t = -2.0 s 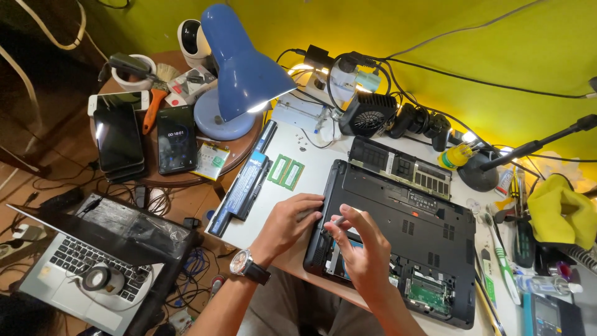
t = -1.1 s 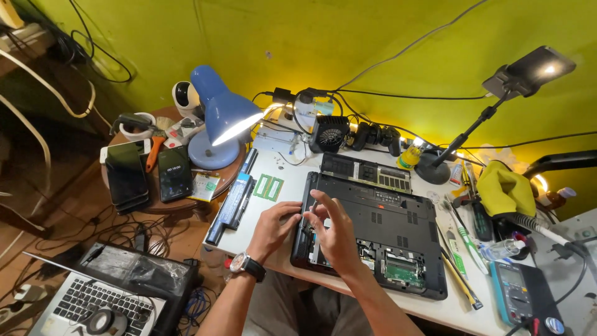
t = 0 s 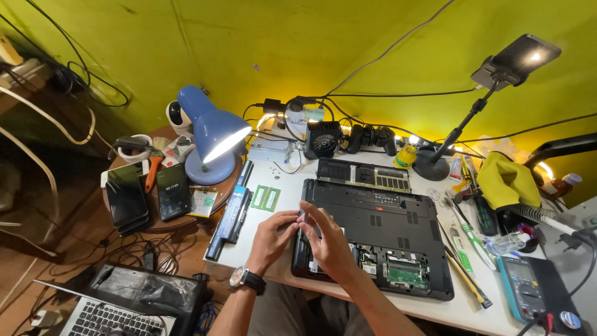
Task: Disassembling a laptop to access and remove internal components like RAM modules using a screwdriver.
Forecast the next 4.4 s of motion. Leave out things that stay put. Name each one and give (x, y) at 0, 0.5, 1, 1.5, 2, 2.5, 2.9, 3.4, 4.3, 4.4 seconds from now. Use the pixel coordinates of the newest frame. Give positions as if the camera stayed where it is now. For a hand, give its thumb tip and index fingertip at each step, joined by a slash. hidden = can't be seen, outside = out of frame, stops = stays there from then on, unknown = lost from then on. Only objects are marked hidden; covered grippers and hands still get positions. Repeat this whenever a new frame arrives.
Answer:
silver precision screwdriver: (301, 217) (302, 215) (300, 217) (302, 220) (308, 218) (313, 215) (325, 201) (331, 194) (354, 194) (354, 194)
left hand: (300, 224)/(302, 215) (298, 223)/(302, 217) (297, 224)/(300, 219) (297, 224)/(299, 218) (296, 224)/(300, 218) (295, 224)/(300, 217) (294, 223)/(299, 215) (298, 214)/(296, 211) (263, 171)/(272, 173) (260, 174)/(271, 171)
right hand: (302, 227)/(302, 203) (298, 226)/(293, 197) (300, 229)/(300, 204) (300, 236)/(303, 204) (308, 229)/(309, 201) (315, 220)/(324, 187) (330, 203)/(354, 172) (335, 194)/(364, 171) (360, 195)/(384, 174) (359, 193)/(383, 173)

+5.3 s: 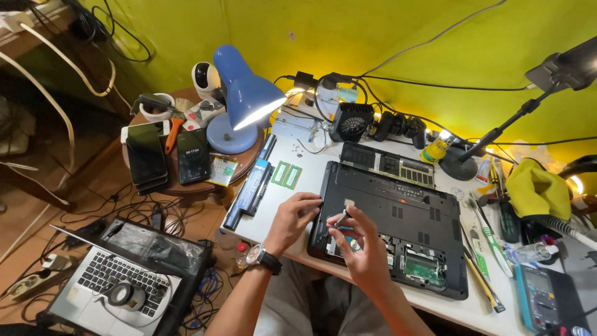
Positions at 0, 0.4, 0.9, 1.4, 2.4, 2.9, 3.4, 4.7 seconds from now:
silver precision screwdriver: (340, 220) (337, 225) (333, 231) (321, 234) (319, 234) (320, 237) (318, 243) (326, 236)
right hand: (334, 235)/(347, 207) (332, 239)/(345, 213) (328, 243)/(339, 219) (312, 241)/(323, 227) (318, 246)/(323, 220) (312, 254)/(321, 231) (322, 249)/(318, 231) (319, 246)/(325, 226)

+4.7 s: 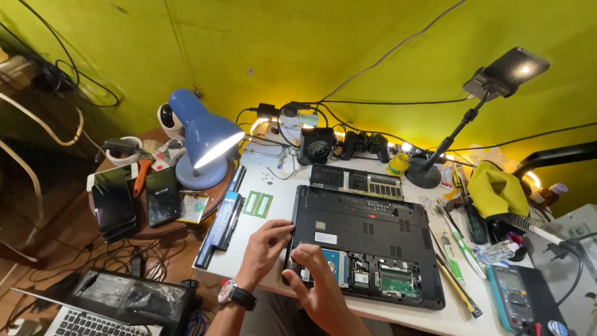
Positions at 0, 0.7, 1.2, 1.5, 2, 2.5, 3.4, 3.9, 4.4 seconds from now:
silver precision screwdriver: (293, 263) (294, 257) (293, 260) (295, 259) (340, 227) (346, 215) (382, 221) (391, 226) (390, 231)
tiny laptop screw: hidden hidden hidden hidden (301, 256) (305, 235) hidden hidden hidden
left hand: (290, 236)/(295, 227) (290, 236)/(296, 227) (290, 236)/(296, 228) (289, 236)/(295, 228) (285, 242)/(300, 234) (306, 242)/(303, 233) (246, 178)/(261, 168) (249, 177)/(258, 174) (250, 177)/(261, 173)
right hand: (287, 274)/(291, 253) (296, 269)/(296, 245) (289, 270)/(291, 248) (288, 272)/(298, 245) (336, 237)/(367, 202) (348, 218)/(387, 192) (382, 224)/(420, 206) (390, 229)/(431, 213) (390, 233)/(432, 214)

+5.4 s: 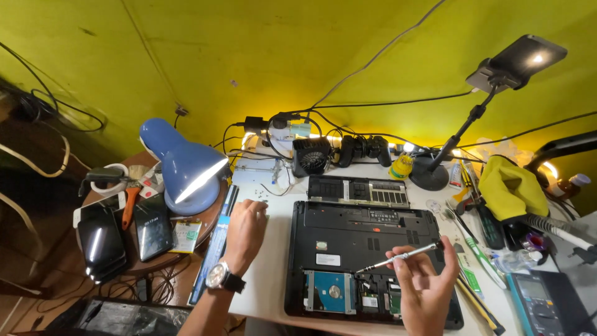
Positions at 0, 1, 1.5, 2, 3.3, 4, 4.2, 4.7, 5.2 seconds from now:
silver precision screwdriver: (399, 258) (487, 298) (507, 313) (456, 315) (442, 306) (445, 312) (440, 303) (443, 311) (445, 306)
left hand: (262, 210)/(266, 206) (346, 320)/(334, 277) (366, 324)/(363, 295) outside (303, 239)/(300, 226) (296, 240)/(297, 229) stops
right hand: (399, 265)/(440, 236) (476, 305)/(533, 282) (497, 321)/(550, 300) (443, 322)/(482, 304) (430, 315)/(454, 295) (429, 321)/(458, 302) (437, 316)/(451, 286) (437, 321)/(456, 297) (436, 315)/(462, 296)

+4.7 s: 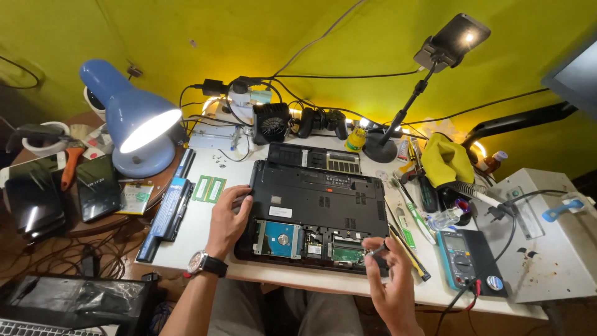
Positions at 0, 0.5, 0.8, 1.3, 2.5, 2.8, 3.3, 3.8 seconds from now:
silver precision screwdriver: (376, 250) (379, 249) (374, 250) (378, 246) (376, 248) (379, 246) (393, 247) (386, 224)
tiny laptop screw: hidden hidden hidden hidden hidden hidden (368, 256) (350, 235)
left hand: (249, 197)/(251, 190) (249, 197)/(251, 190) (249, 197)/(251, 190) (249, 197)/(250, 190) (249, 197)/(250, 191) (250, 198)/(251, 191) (249, 196)/(252, 191) (327, 253)/(323, 248)
right hand: (371, 261)/(387, 236) (371, 258)/(393, 238) (368, 262)/(390, 236) (373, 258)/(388, 237) (372, 259)/(390, 231) (377, 257)/(392, 230) (390, 256)/(414, 230) (383, 231)/(419, 211)

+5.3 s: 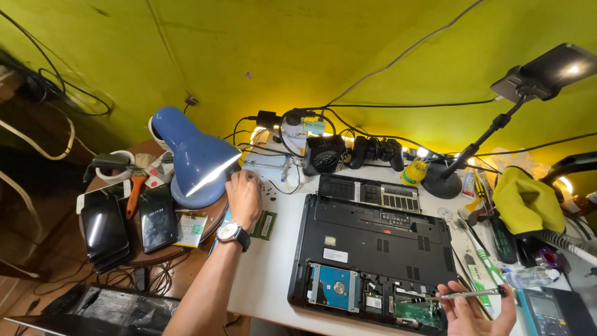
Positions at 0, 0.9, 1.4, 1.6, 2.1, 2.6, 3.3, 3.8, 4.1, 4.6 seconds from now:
silver precision screwdriver: (465, 295) outside outside outside (499, 334) (504, 332) (502, 329) (512, 335) stops
left hand: (252, 188)/(260, 187) outside outside outside outside stops
right hand: (461, 297)/(510, 283) outside outside outside (482, 332)/(509, 325) outside/(519, 323) outside/(516, 312) outside/(534, 328) outside/(529, 324) outside/(532, 324)

